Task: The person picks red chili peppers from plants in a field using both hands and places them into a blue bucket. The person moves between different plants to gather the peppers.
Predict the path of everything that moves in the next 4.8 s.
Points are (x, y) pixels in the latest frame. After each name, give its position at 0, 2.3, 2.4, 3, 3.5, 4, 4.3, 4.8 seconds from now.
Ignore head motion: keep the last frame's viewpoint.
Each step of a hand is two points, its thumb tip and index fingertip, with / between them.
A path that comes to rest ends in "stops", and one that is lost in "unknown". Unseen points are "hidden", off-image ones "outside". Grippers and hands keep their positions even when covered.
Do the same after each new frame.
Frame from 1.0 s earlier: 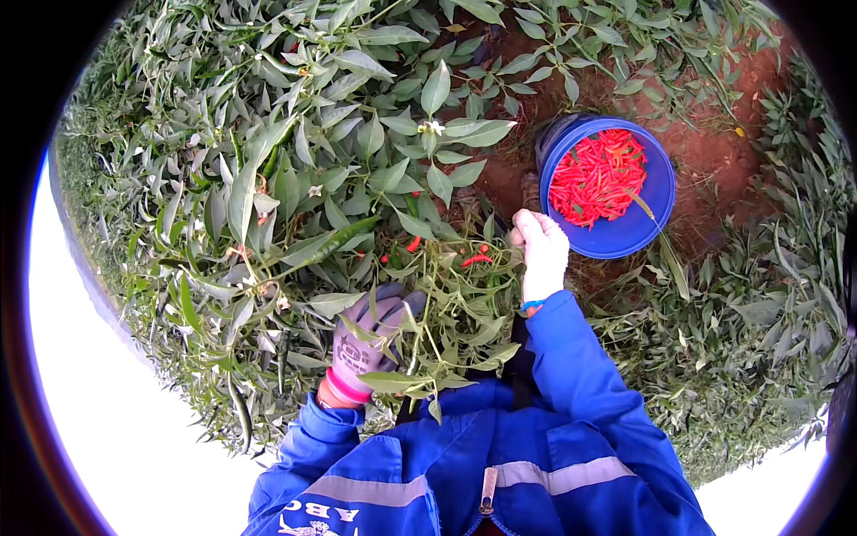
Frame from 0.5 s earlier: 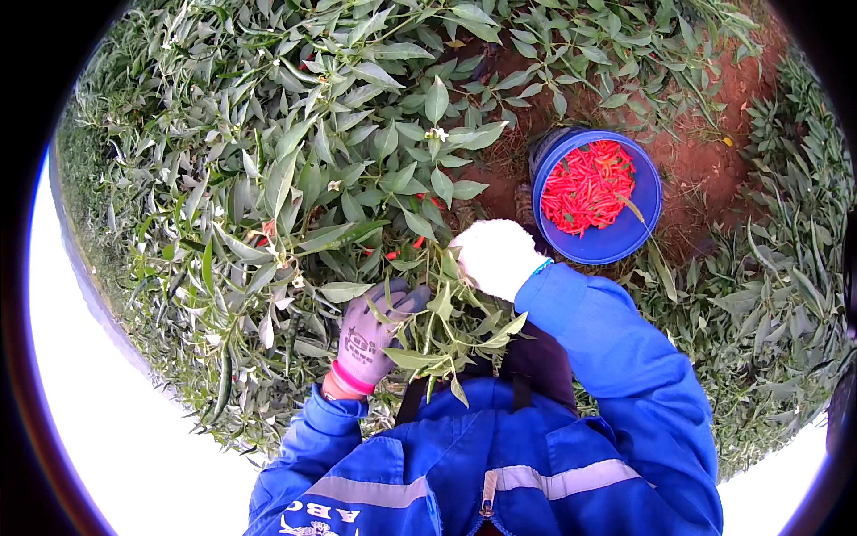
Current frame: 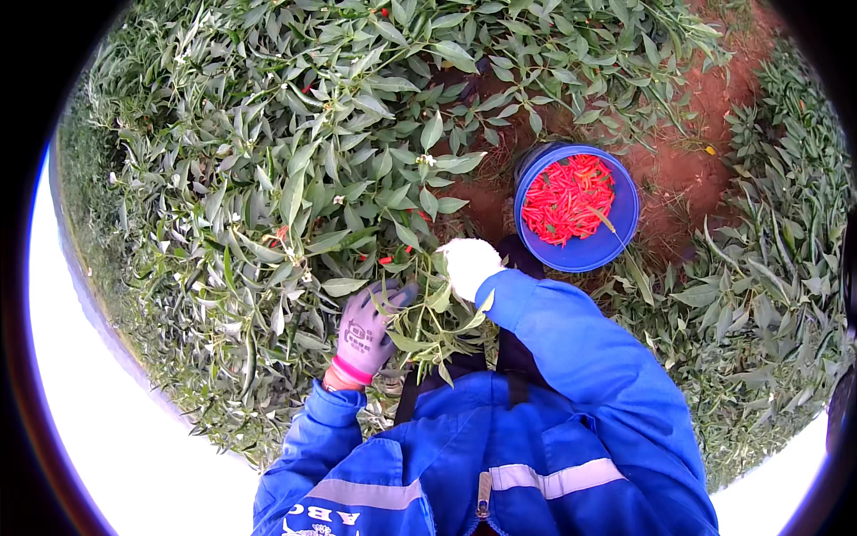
red chili pepper: hidden (558, 266) (570, 254) hidden hidden hidden hidden hidden
handful of red chili peppers: hidden hidden hidden hidden hidden (372, 227) (372, 227) (399, 240)
leafy chili branch: (426, 315) (497, 207) (501, 208) (453, 237) (453, 237) (453, 237) hidden hidden
left hand: (399, 326)/(410, 287) (525, 294)/(539, 270) (528, 286)/(544, 263) (397, 195)/(398, 154) (315, 192)/(320, 170) (237, 196)/(234, 169) (214, 221)/(227, 185) (228, 216)/(246, 174)
right hand: (445, 271)/(446, 267) (575, 246)/(578, 236) (584, 239)/(588, 228) (589, 97)/(585, 98) (606, 93)/(594, 85) (544, 102)/(546, 87) (424, 245)/(420, 236) (423, 243)/(435, 224)

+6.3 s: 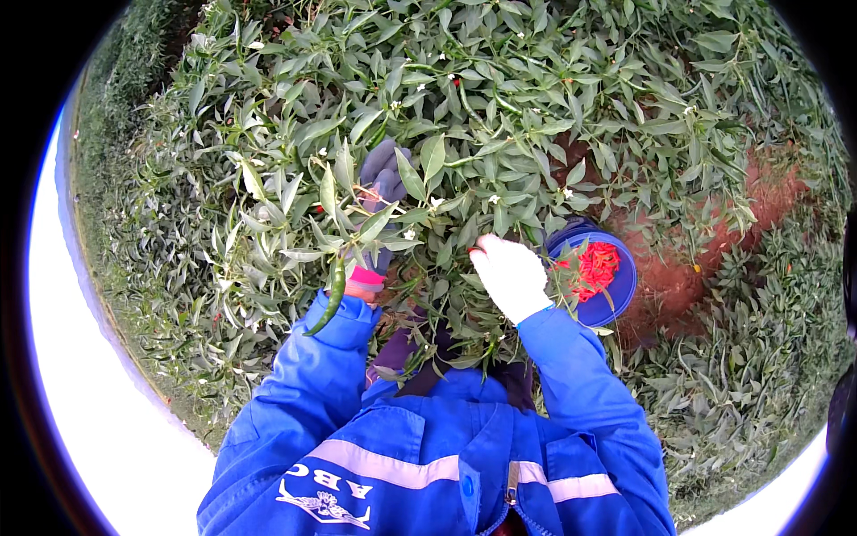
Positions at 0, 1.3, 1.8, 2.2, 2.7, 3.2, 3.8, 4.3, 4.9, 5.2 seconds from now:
handful of red chili peppers: (475, 249) hidden (549, 238) (551, 249) (555, 266) (560, 289) (582, 376) (610, 391) (581, 382) (585, 380)
left hand: (384, 169)/(385, 143) (453, 220)/(454, 164) (419, 199)/(417, 183) (431, 208)/(431, 191) (428, 213)/(431, 194) (532, 267)/(541, 238) (587, 343)/(575, 334) (580, 327)/(574, 313) (553, 370)/(581, 349) (549, 359)/(577, 340)
right hand: (475, 255)/(485, 252) (458, 266)/(459, 264) (546, 212)/(539, 208) (490, 225)/(489, 213) (487, 233)/(496, 225) (540, 289)/(559, 241) (581, 366)/(584, 344) (585, 387)/(625, 330) (561, 377)/(603, 311) (567, 388)/(598, 323)

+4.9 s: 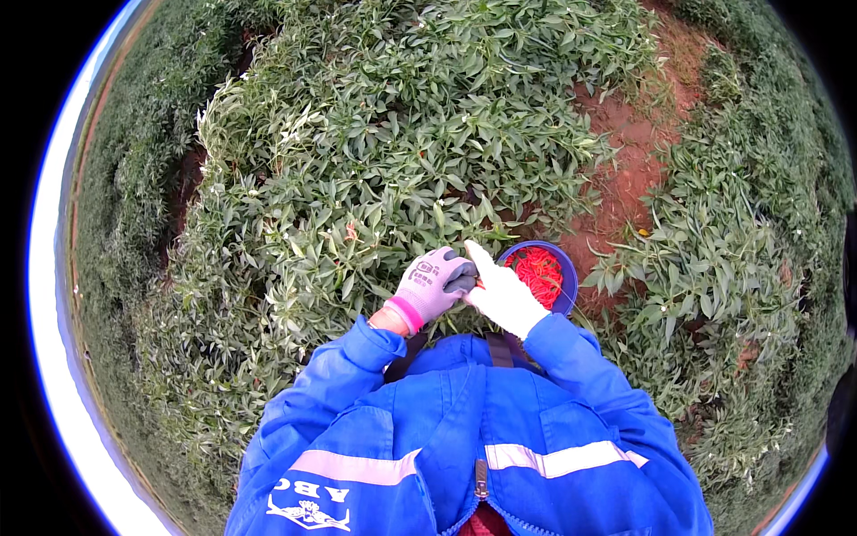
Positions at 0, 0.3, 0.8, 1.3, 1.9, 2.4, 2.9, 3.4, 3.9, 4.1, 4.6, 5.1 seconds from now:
left hand: (465, 292)/(472, 270) (470, 298)/(478, 274) (495, 287)/(500, 274) (465, 221)/(472, 208) (484, 211)/(484, 206) (463, 212)/(466, 210) (465, 221)/(466, 213) (481, 209)/(478, 194) (425, 196)/(423, 186) (423, 200)/(421, 189) (470, 232)/(483, 208) (430, 229)/(425, 221)
right hand: (473, 295)/(474, 243) (483, 302)/(484, 257) (516, 288)/(516, 250) (547, 265)/(563, 239) (475, 228)/(481, 222) (502, 201)/(503, 202) (488, 200)/(494, 201) (550, 221)/(547, 216) (571, 225)/(574, 221) (560, 234)/(560, 230) (463, 238)/(464, 230) (478, 259)/(477, 251)

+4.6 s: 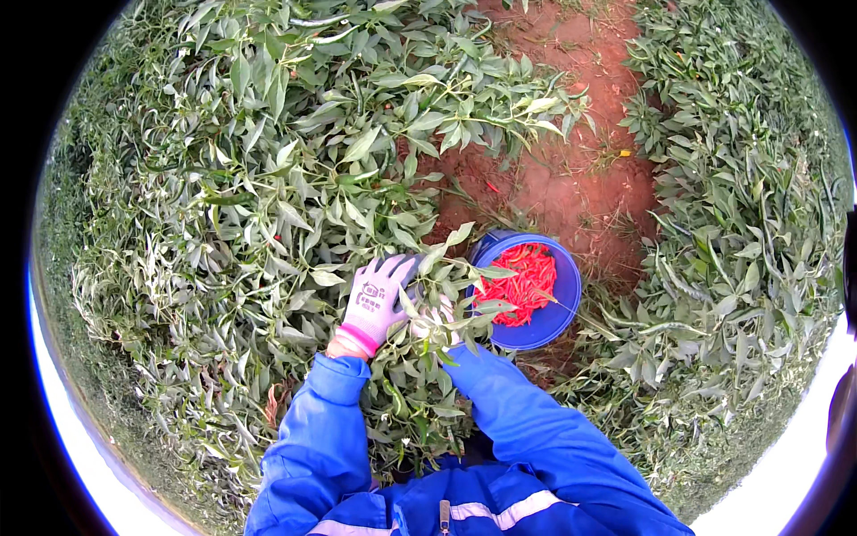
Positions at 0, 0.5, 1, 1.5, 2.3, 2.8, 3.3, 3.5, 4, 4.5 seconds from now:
red chili pepper: (491, 186) (491, 186) (491, 186) hidden hidden hidden hidden (292, 337) hidden hidden
left hand: (409, 302)/(413, 260) (361, 306)/(349, 299) (351, 318)/(346, 295) (362, 315)/(369, 309) (364, 314)/(358, 302) (379, 309)/(348, 273) (340, 339)/(332, 315) (276, 340)/(296, 335) (310, 317)/(286, 298) (289, 326)/(267, 320)
right hand: (406, 303)/(403, 288) (439, 314)/(434, 301) (502, 211)/(504, 208) (489, 198)/(491, 195) (491, 179)/(494, 178) (510, 204)/(511, 196) (320, 344)/(313, 333) (291, 342)/(295, 338) (284, 252)/(277, 247) (279, 286)/(283, 282)

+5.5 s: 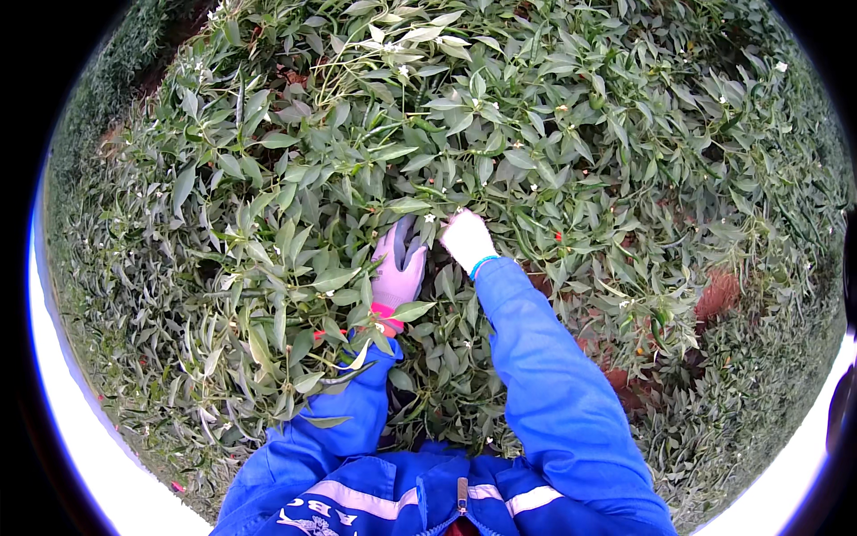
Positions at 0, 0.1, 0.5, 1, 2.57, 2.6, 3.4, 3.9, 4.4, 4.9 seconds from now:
handful of red chili peppers: hidden hidden (503, 254) hidden (558, 211) (546, 200) (532, 197) (523, 196) hidden hidden
chili branch with yellowish leaves: hidden hidden hidden hidden hidden hidden hidden hidden (549, 235) (548, 218)
left hand: (421, 248)/(404, 217) (419, 248)/(403, 218) (429, 246)/(424, 212) (499, 246)/(514, 197) (443, 250)/(429, 210) (445, 246)/(429, 208) (485, 237)/(490, 196) (487, 265)/(494, 238) (476, 285)/(482, 257) (486, 251)/(493, 218)
right hand: (439, 226)/(446, 226) (442, 225)/(447, 224) (510, 223)/(501, 226) (581, 264)/(578, 253) (545, 217)/(553, 194) (537, 211)/(542, 191) (553, 302)/(555, 287) (529, 187)/(520, 174) (565, 229)/(560, 230) (546, 208)/(548, 218)

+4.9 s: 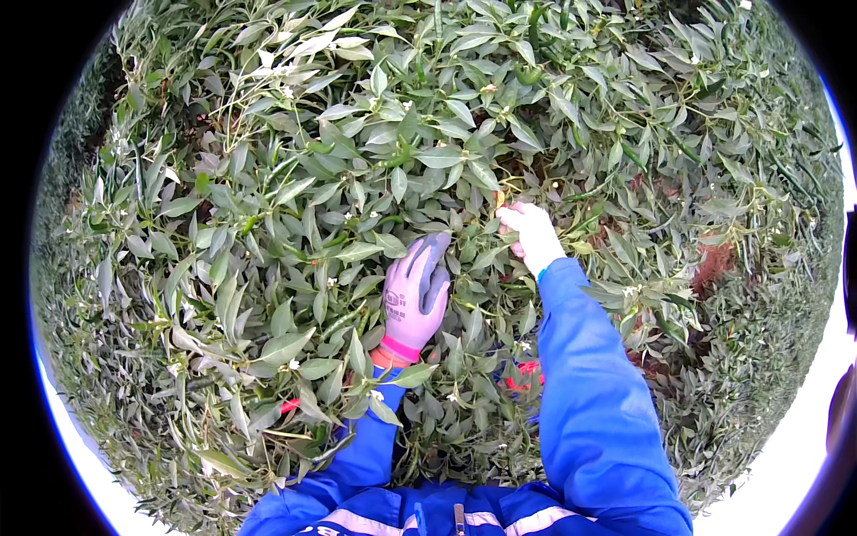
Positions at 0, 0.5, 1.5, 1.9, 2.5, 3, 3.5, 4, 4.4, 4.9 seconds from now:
handful of red chili peppers: hidden hidden hidden hidden hidden (465, 270) (413, 297) (414, 329) (426, 305) (437, 315)
chili branch with yellowish leaves: (506, 221) (497, 255) (401, 364) (395, 371) (390, 376) (395, 381) (393, 378) (385, 383) (388, 380) (385, 376)
left hand: (437, 276)/(437, 238) (447, 273)/(455, 247) (333, 344)/(358, 331) (338, 355)/(359, 335) (344, 355)/(357, 335) (323, 354)/(346, 343) (325, 356)/(346, 345) (355, 351)/(364, 337) (335, 345)/(358, 333) (345, 350)/(353, 335)
right hand: (502, 211)/(506, 221) (465, 296)/(473, 290) (455, 243)/(467, 233) (443, 245)/(441, 245) (434, 277)/(430, 267) (466, 245)/(457, 255) (399, 299)/(393, 293) (427, 311)/(414, 312) (415, 311)/(405, 288) (430, 304)/(421, 292)

